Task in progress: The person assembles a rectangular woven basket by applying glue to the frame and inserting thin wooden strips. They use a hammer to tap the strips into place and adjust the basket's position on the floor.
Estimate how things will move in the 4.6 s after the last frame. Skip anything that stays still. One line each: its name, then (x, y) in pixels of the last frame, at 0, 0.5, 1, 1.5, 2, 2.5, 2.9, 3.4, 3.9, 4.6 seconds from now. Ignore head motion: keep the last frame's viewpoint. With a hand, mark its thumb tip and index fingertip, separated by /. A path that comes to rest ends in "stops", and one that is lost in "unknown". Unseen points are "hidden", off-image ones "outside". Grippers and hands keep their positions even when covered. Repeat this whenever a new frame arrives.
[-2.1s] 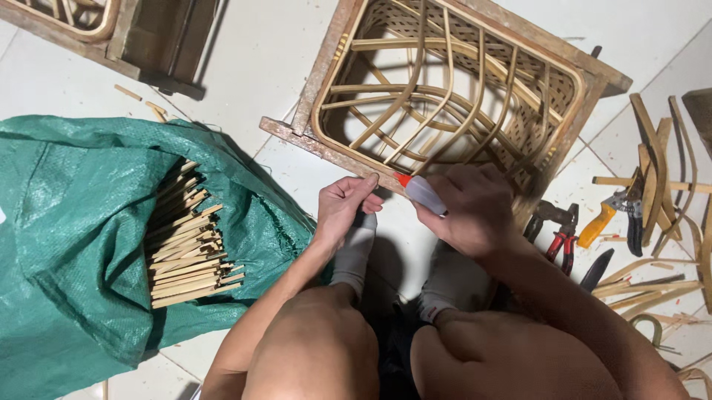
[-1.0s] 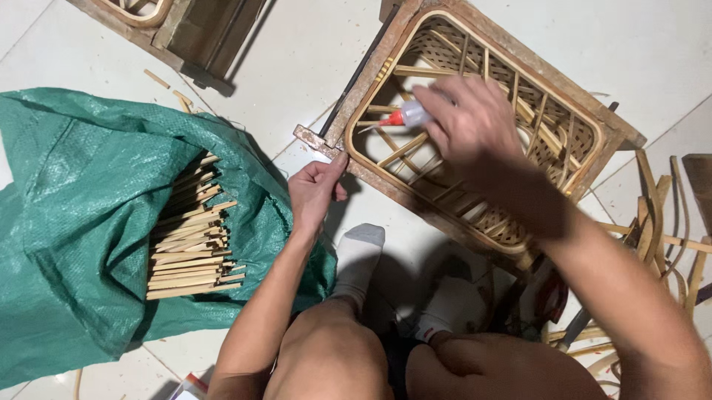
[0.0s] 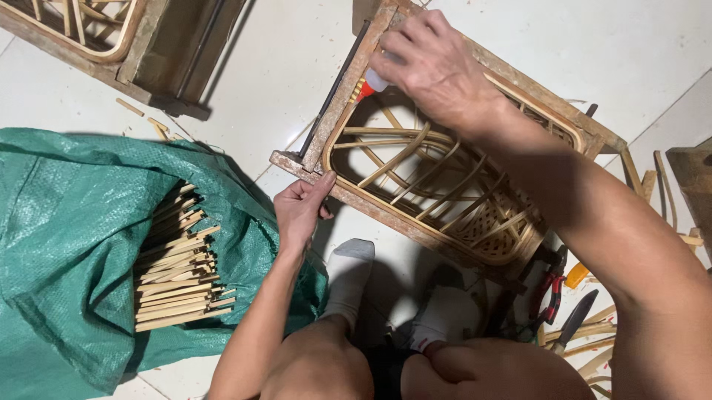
basket in reddish wooden mold: (451, 150) (431, 151) (438, 152) (434, 155) (408, 146) (407, 145) (413, 146) (422, 136) (452, 136) (449, 134)
glue bottle with red nozzle: (374, 82) (472, 46) (555, 135) (560, 134) (554, 231) (545, 223) (518, 253) (511, 272) (510, 156) (367, 68)
left hand: (328, 177)/(323, 197) (320, 186)/(316, 201) (309, 130)/(306, 127) (307, 130)/(304, 130) (292, 128)/(290, 133) (295, 129)/(289, 136) (302, 128)/(295, 135) (307, 125)/(302, 131) (335, 149)/(304, 114) (324, 148)/(300, 107)
right hand: (390, 79)/(375, 52) (479, 67)/(487, 36) (545, 146)/(568, 131) (554, 152)/(574, 133) (559, 231)/(538, 234) (543, 225)/(526, 231) (516, 255)/(503, 264) (511, 273)/(498, 282) (503, 174)/(527, 146) (383, 61)/(368, 38)

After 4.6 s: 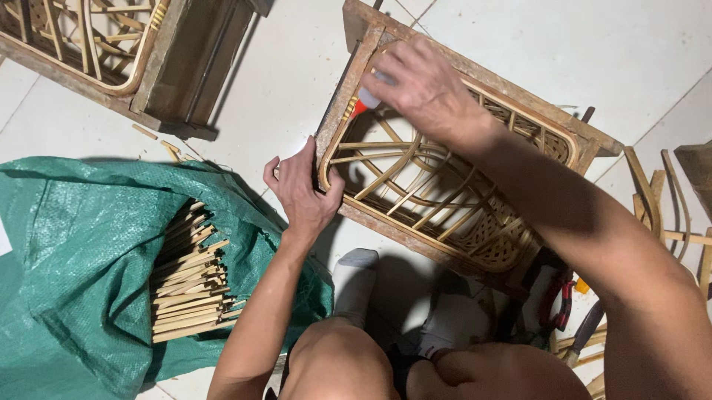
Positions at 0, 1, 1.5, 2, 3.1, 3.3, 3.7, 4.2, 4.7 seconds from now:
basket in reddish wooden mold: (451, 153) (426, 134) (442, 133) (434, 93) (459, 88) (452, 84) (451, 84) (452, 77) (462, 76)
glue bottle with red nozzle: (368, 98) (692, 164) (579, 215) (589, 220) stops
ball-peen hammer: (532, 278) (532, 278) (532, 278) (552, 293) (510, 215) (506, 207) (531, 217) (530, 216) (551, 210)
left hand: (332, 173)/(309, 137) (310, 120)/(292, 73) (424, 216)/(355, 185) (380, 124)/(362, 51) (387, 201)/(429, 180) (385, 200)/(426, 180) (383, 197)/(425, 179) (387, 199)/(424, 180) (407, 206)/(408, 171)
right hand: (383, 89)/(368, 71) (645, 165)/(663, 155) (558, 212)/(577, 207) (542, 295)/(559, 292) (514, 252)/(523, 224) (507, 246)/(516, 218) (525, 249)/(531, 223) (532, 251)/(536, 226) (548, 243)/(546, 226)

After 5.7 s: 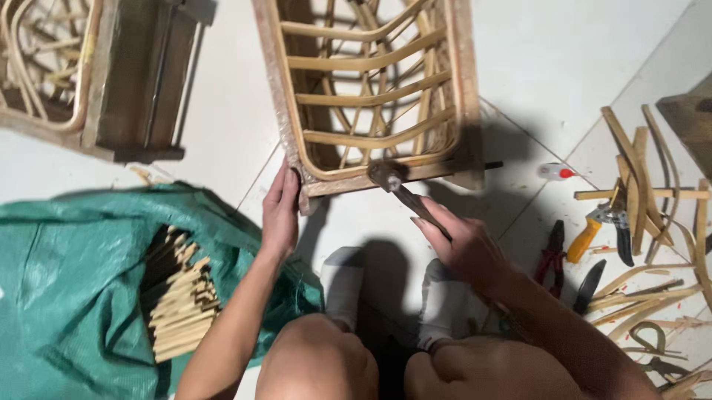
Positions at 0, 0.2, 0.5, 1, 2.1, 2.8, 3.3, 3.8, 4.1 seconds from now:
basket in reddish wooden mold: (373, 78) (374, 75) (375, 70) (381, 62) (338, 102) (330, 91) (327, 92) (325, 87) (328, 68)
ball-peen hammer: (407, 196) (388, 202) (337, 204) (489, 262) (496, 248) stops
red-handled pliers: (553, 258) (553, 258) (553, 258) (553, 258) (565, 257) (370, 190) (365, 190) (361, 193) (483, 170)
left hand: (294, 176)/(291, 156) (286, 176)/(293, 159) (289, 183)/(288, 164) (369, 194)/(355, 165) (345, 213)/(334, 230) (354, 206)/(339, 226) (355, 205)/(341, 225) (356, 201)/(347, 220) (309, 226)/(308, 231)
right hand: (425, 229)/(426, 201) (405, 239)/(405, 211) (381, 242)/(377, 210) (496, 293)/(504, 283) (544, 271)/(555, 272) (420, 194)/(413, 187) (417, 190)/(410, 184) (419, 192)/(412, 184) (483, 204)/(482, 188)

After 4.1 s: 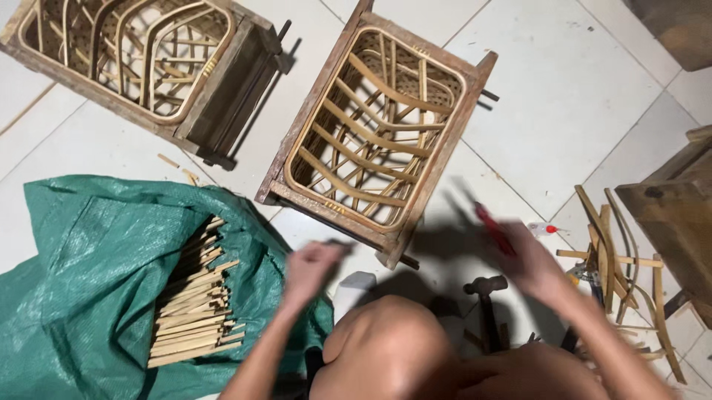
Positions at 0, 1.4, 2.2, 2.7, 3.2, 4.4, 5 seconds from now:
basket in reddish wooden mold: (375, 128) (357, 148) (361, 138) (362, 134) (339, 117) (314, 63) (286, 60)
basket in dark wooden mold: (136, 61) hidden outside stops
basket in pale wooden mold: (673, 222) (673, 222) (673, 222) (673, 222) (673, 222) (673, 222) outside
red-handled pliers: (487, 222) hidden hidden (520, 314) stops
right hand: (486, 252)/(485, 240) (399, 208)/(418, 186) (409, 195)/(426, 185) (403, 193)/(403, 184) (458, 130)/(483, 87) (389, 138)/(393, 107) (711, 187)/outside

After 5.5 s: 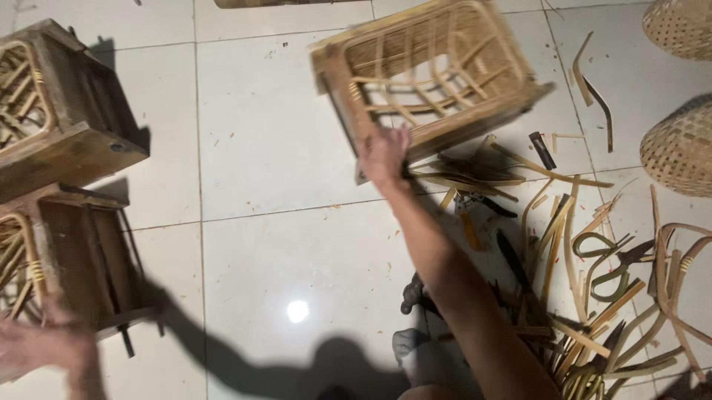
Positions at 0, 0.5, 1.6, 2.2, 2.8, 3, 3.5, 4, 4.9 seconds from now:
basket in pale wooden mold: (428, 78) (296, 193) (290, 292) (286, 288) (286, 297) (288, 297) (297, 275) (291, 270) (283, 263)
ball-peen hammer: (421, 298) (421, 298) (419, 316) (380, 270) (409, 318) (404, 339) (318, 389) (232, 356) (193, 268)
left hand: (47, 299)/(2, 317) (264, 297)/(235, 256) (298, 399)/(310, 373) (306, 393)/(317, 369) (307, 391)/(307, 372) (269, 381)/(233, 367) (237, 378)/(252, 349) (227, 383)/(254, 353) (253, 351)/(252, 340)
right hand: (359, 141)/(366, 124) (305, 298)/(303, 271) (435, 351)/(429, 318) (402, 302)/(398, 282) (429, 353)/(425, 325) (429, 373)/(419, 343) outside/(332, 379) (266, 367)/(260, 342) (218, 278)/(221, 266)

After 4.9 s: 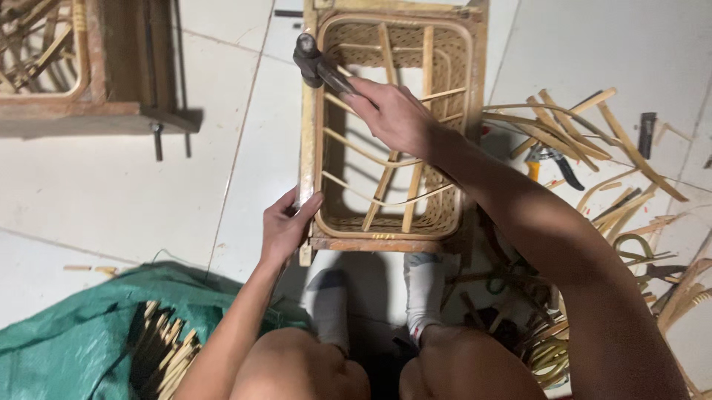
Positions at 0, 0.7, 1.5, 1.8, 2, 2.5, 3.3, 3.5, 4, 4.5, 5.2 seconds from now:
basket in pale wooden mold: (392, 128) (387, 137) (378, 132) (383, 138) (380, 146) (385, 164) (385, 162) (387, 155) (384, 145) stops
ball-peen hammer: (327, 73) (356, 15) (484, 35) (487, 109) (480, 166) (480, 245) (412, 278) (411, 271) (504, 257) (484, 200) (483, 299)
left hand: (318, 199)/(313, 190) (315, 192)/(315, 184) (350, 251)/(343, 226) (351, 258)/(349, 230) (353, 261)/(349, 235) (354, 267)/(350, 241) (349, 264)/(353, 239) (352, 266)/(345, 237) (352, 264)/(341, 239) (301, 215)/(286, 186) (293, 183)/(290, 168)
right hand: (348, 99)/(342, 92) (373, 47)/(366, 37) (503, 59)/(491, 51) (495, 130)/(491, 120) (493, 204)/(490, 195) (494, 278)/(491, 252) (429, 307)/(428, 282) (433, 302)/(432, 274) (507, 299)/(508, 272) (497, 238)/(488, 224) (479, 321)/(491, 307)

